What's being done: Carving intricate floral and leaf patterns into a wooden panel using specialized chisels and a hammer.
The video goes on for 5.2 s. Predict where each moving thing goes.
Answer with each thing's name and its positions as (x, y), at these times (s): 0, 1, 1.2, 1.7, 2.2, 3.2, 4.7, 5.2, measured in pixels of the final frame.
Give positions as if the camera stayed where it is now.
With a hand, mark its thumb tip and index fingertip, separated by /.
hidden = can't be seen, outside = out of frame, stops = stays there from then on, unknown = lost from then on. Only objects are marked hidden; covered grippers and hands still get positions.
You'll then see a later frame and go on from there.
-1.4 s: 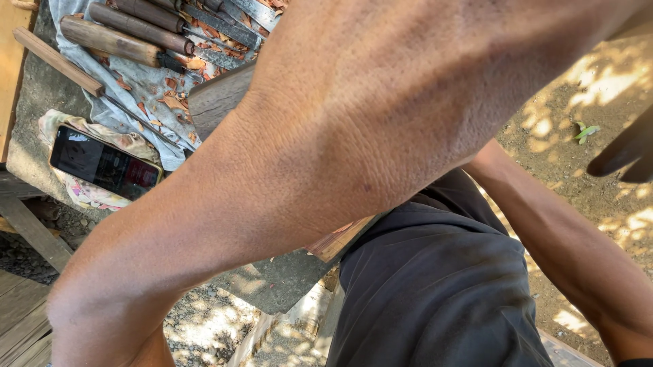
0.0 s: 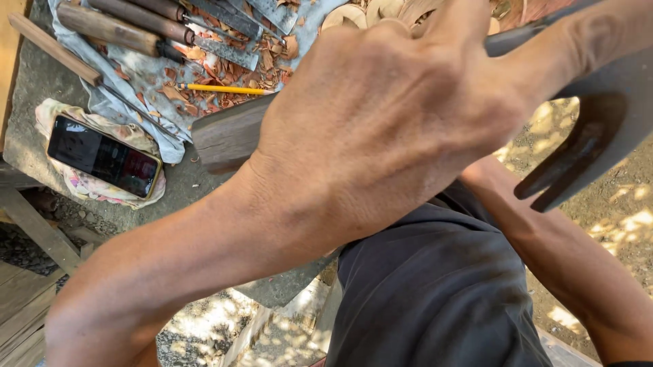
claw hammer with dark wooden handle: (243, 127) (225, 126) (269, 120) (291, 125) (312, 111) (224, 122) (255, 139) (248, 137)
left hand: (447, 91)/(579, 7) (484, 77)/(545, 32) (515, 91)/(548, 63) (535, 107)/(530, 93) (540, 108)/(503, 120) (452, 55)/(492, 33) (460, 54)/(457, 57) (448, 65)/outside
right hand: (363, 174)/(363, 174) (423, 114)/(421, 116) (421, 110)/(420, 111) (424, 123)/(423, 123) (421, 128)/(420, 128) (418, 138)/(418, 138) (406, 144)/(407, 144) (400, 164)/(399, 162)

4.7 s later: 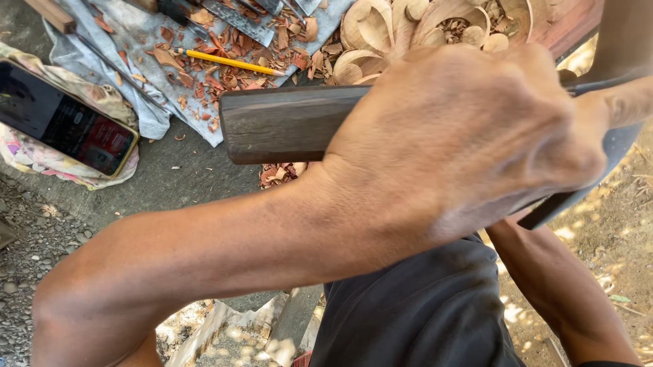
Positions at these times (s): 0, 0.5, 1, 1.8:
claw hammer with dark wooden handle: (306, 120) (291, 119) (213, 242) (219, 230)
wide chisel with brown wooden handle: hidden hidden (548, 33) outside
left hand: (551, 69)/(555, 71) (524, 79)/(641, 18) (228, 239)/(186, 219) (234, 237)/(199, 224)
right hand: (407, 155)/(405, 155) (405, 173)/(402, 171) (482, 127)/(487, 129) outside

